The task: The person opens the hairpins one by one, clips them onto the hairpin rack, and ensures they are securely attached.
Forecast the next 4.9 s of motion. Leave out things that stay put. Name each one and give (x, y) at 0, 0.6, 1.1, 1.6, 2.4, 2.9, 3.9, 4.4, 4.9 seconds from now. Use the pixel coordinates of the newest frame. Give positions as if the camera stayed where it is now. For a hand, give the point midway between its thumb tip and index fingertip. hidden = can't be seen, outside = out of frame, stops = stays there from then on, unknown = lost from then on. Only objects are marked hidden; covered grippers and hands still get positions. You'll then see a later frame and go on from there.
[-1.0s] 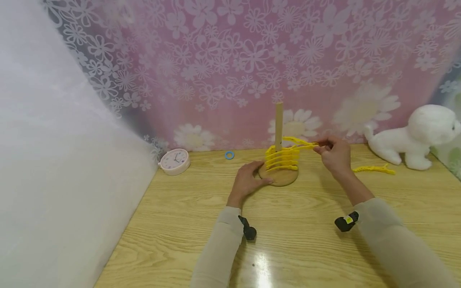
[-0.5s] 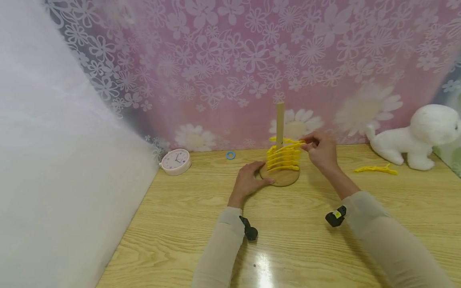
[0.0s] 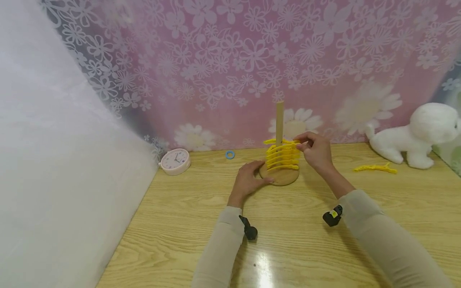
yellow hair clip: (375, 168) (375, 168) (375, 168) (375, 168) (375, 168) (376, 167) (372, 167) (367, 168) (348, 154)
right hand: (300, 142) (298, 142) (302, 143) (332, 156) (387, 159) (391, 167) (386, 167) (384, 167) (365, 154)

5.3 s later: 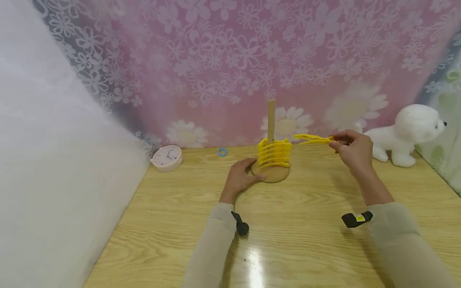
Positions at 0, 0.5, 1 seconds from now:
yellow hair clip: (316, 139) (291, 137) (275, 135)
right hand: (334, 139) (307, 135) (293, 135)

